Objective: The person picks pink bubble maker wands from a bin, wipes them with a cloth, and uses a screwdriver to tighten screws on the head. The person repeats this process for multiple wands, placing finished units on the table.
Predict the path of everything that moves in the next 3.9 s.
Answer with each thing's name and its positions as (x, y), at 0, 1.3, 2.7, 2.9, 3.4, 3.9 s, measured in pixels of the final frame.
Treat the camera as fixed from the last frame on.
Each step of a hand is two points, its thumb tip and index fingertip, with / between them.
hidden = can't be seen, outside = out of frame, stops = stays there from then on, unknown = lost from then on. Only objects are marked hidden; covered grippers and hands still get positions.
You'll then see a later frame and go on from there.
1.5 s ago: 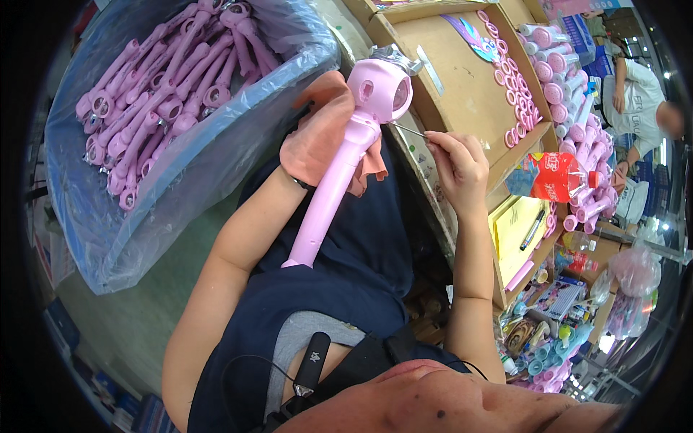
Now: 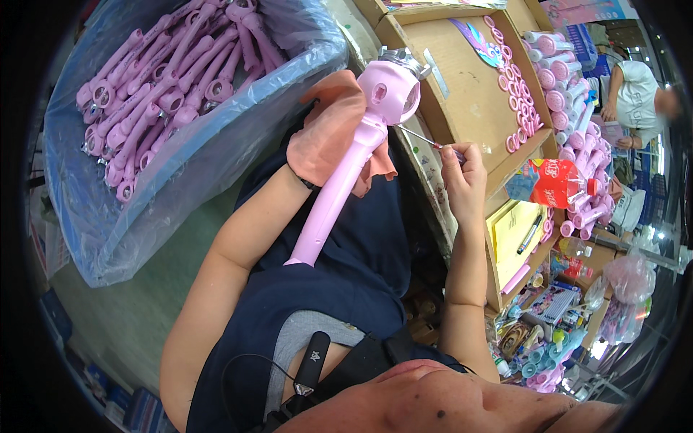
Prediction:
pink bubble wand with silver crown: (357, 154) (374, 146) (389, 139) (324, 132) (355, 152) (378, 154)
salmon-orange cloth: (330, 130) (303, 164) (295, 154) (270, 131) (278, 137) (281, 143)
small red-handled screwdriver: (430, 142) (496, 152) (496, 152) (496, 152) (422, 165) (426, 158)
left hand: (365, 99)/(384, 127) (307, 82)/(370, 131) (319, 102)/(345, 131) (271, 61)/(327, 78) (299, 65)/(341, 120) (334, 120)/(326, 159)
right hand: (443, 147)/(439, 152) (397, 109)/(422, 61) (436, 122)/(461, 94) (485, 154)/(497, 145) (432, 188)/(451, 173) (422, 178)/(438, 160)

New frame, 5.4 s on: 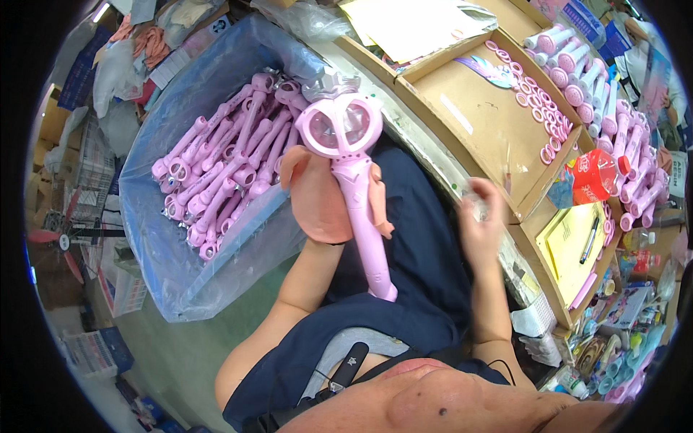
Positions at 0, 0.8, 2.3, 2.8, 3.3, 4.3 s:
pink bubble wand with silver crown: (353, 182) (376, 184) (401, 28) stops
pink bubble wand with silver crown: (295, 101) (295, 101) (295, 101) (306, 114) (218, 178) (302, 149)
salmon-orange cloth: (324, 197) (349, 205) (188, 190) (195, 190) (190, 183) (312, 231)
left hand: (326, 141)/(374, 155) (349, 150)/(387, 162) (157, 176)/(200, 140) (168, 182)/(198, 171) (178, 157)/(201, 147) (349, 215)/(344, 220)
right hand: (466, 200)/(477, 179) (368, 239)/(407, 183) (299, 124)/(299, 118) (311, 138)/(320, 130) (295, 223)/(287, 189) (355, 252)/(354, 233)

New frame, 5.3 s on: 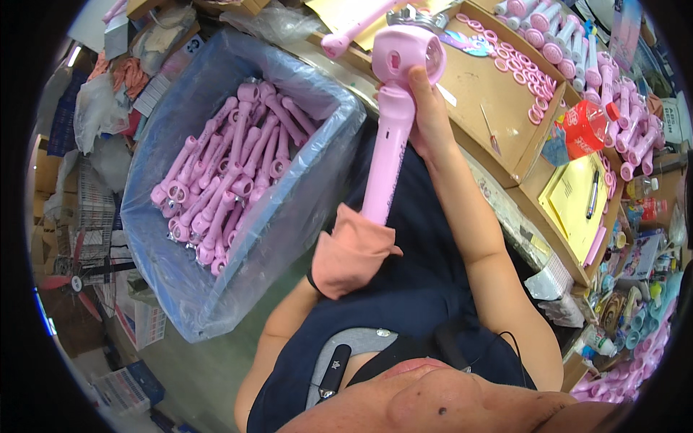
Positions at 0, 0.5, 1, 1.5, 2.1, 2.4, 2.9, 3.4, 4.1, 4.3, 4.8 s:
pink bubble wand with silver crown: (392, 132) (401, 121) (413, 119) (419, 126) (363, 191) (370, 196) (374, 206) (370, 213) (375, 206) stops
salmon-orange cloth: (352, 252) (361, 245) (345, 233) (356, 237) (306, 188) (310, 187) (304, 192) (298, 191) (312, 201) (322, 199) (321, 200)
left hand: (385, 247)/(385, 242) (388, 245)/(397, 225) (384, 224)/(382, 218) (392, 201)/(389, 208) (336, 149)/(301, 143) (349, 154)/(323, 133) (306, 138)/(348, 131) (300, 134)/(342, 141) (310, 148)/(347, 132) (311, 151)/(332, 134) (328, 152)/(332, 141)
right hand: (421, 65)/(389, 69) (432, 57)/(401, 57) (448, 61)/(410, 65) (467, 67)/(408, 63) (353, 192)/(373, 131) (362, 202)/(378, 142) (359, 219)/(355, 175) (376, 190)/(355, 200) (366, 213)/(371, 188) (383, 171)/(361, 205) (364, 200)/(362, 199)

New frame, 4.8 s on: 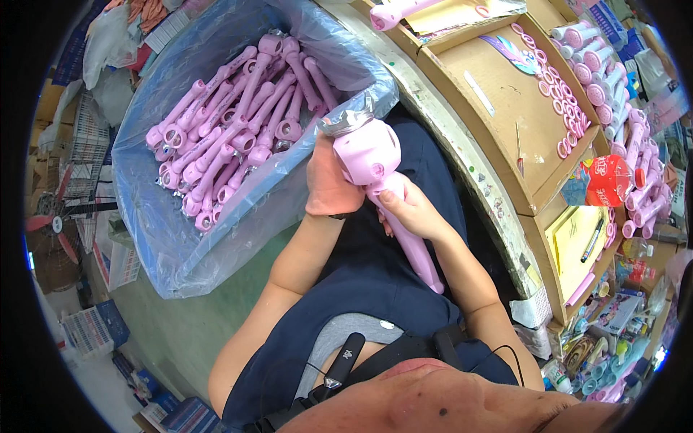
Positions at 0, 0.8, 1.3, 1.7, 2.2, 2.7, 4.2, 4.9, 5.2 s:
pink bubble wand with silver crown: (391, 197) (464, 192) (503, 200) (498, 196) (490, 196) (489, 196) (447, 175) (442, 177) (428, 173)
salmon-orange cloth: (331, 180) (435, 197) (480, 189) (473, 188) (463, 187) (454, 195) (391, 157) (382, 161) (376, 151)
small metal trimming knife: hidden (520, 267) (547, 222) (539, 181) (531, 228) hidden hidden hidden hidden
left hand: (351, 131)/(356, 118) (409, 141)/(478, 167) (502, 155)/(517, 182) (471, 137)/(515, 184) (465, 136)/(507, 175) (464, 139)/(498, 176) (434, 138)/(420, 108) (425, 146)/(417, 129) (425, 135)/(411, 111)
right hand: (379, 192)/(374, 187) (511, 262)/(520, 259) (536, 225)/(546, 217) (541, 182)/(545, 176) (531, 231)/(540, 227) (518, 254)/(541, 240) (451, 190)/(426, 180) (442, 212)/(429, 185) (420, 209)/(453, 156)

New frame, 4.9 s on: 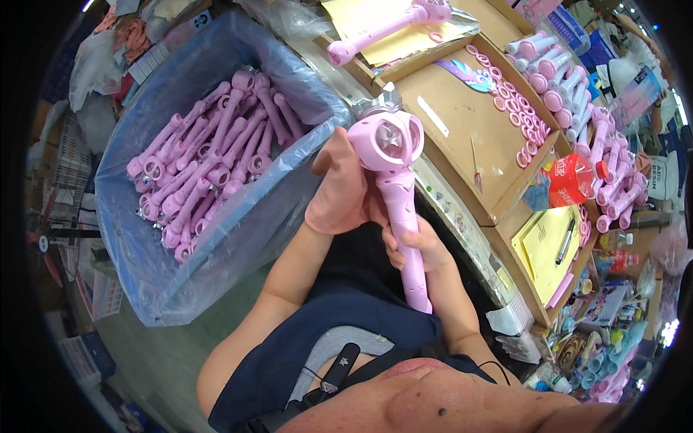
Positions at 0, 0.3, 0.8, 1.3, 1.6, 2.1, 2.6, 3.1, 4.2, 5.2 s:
pink bubble wand with silver crown: (398, 198) (385, 196) (401, 153) (441, 43) (423, 35) stops
pink bubble wand with silver crown: (291, 119) (291, 119) (291, 119) (291, 119) (291, 119) (305, 132) (285, 129) (214, 144) (267, 172) (358, 176)
salmon-orange cloth: (341, 187) (334, 178) (328, 173) (170, 212) (160, 229) (164, 204) (169, 206) (170, 203) (280, 222) (331, 252)
left hand: (380, 170)/(372, 155) (377, 160)/(365, 139) (374, 150)/(359, 138) (181, 188)/(173, 174) (178, 201)/(174, 193) (179, 178)/(172, 164) (174, 182)/(174, 184) (184, 169)/(157, 173) (243, 168)/(297, 165) (374, 246)/(370, 252)
right hand: (400, 230)/(388, 207) (382, 230)/(408, 177) (386, 182)/(417, 130) (430, 28)/(468, 35) (405, 27)/(429, 9) (314, 152)/(315, 151) (288, 147)/(284, 148) (217, 162)/(220, 153) (334, 254)/(342, 232) (376, 168)/(359, 139)

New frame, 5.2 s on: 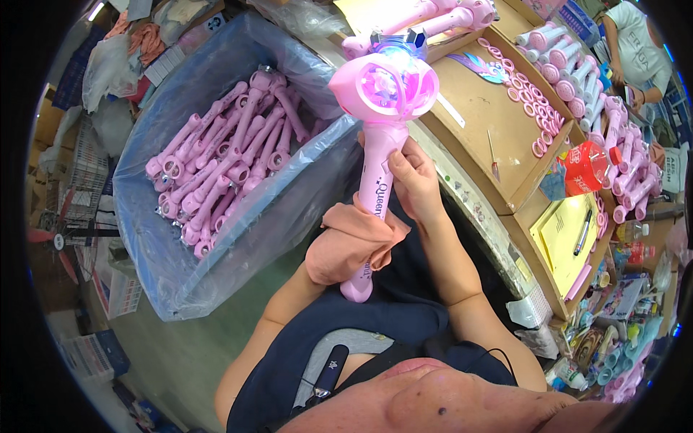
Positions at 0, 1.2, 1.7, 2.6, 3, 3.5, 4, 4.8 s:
pink bubble wand with silver crown: (378, 165) (395, 172) (429, 163) (433, 161) (427, 157) (371, 218) (370, 207) (380, 210)
salmon-orange cloth: (352, 240) (364, 195) (349, 261) (360, 239) (342, 225) (289, 173) (314, 207) (328, 206)
left hand: (394, 234)/(390, 239) (406, 209)/(401, 205) (377, 263)/(378, 263) (406, 246)/(388, 227) (344, 180)/(374, 182) (340, 151)/(332, 132) (345, 154)/(324, 140) (329, 155)/(355, 140)
right hand: (395, 156)/(378, 131) (408, 145)/(400, 126) (476, 114)/(427, 109) (451, 132)/(431, 116) (431, 124)/(415, 124) (376, 237)/(382, 200) (370, 235)/(382, 198) (392, 243)/(363, 228)

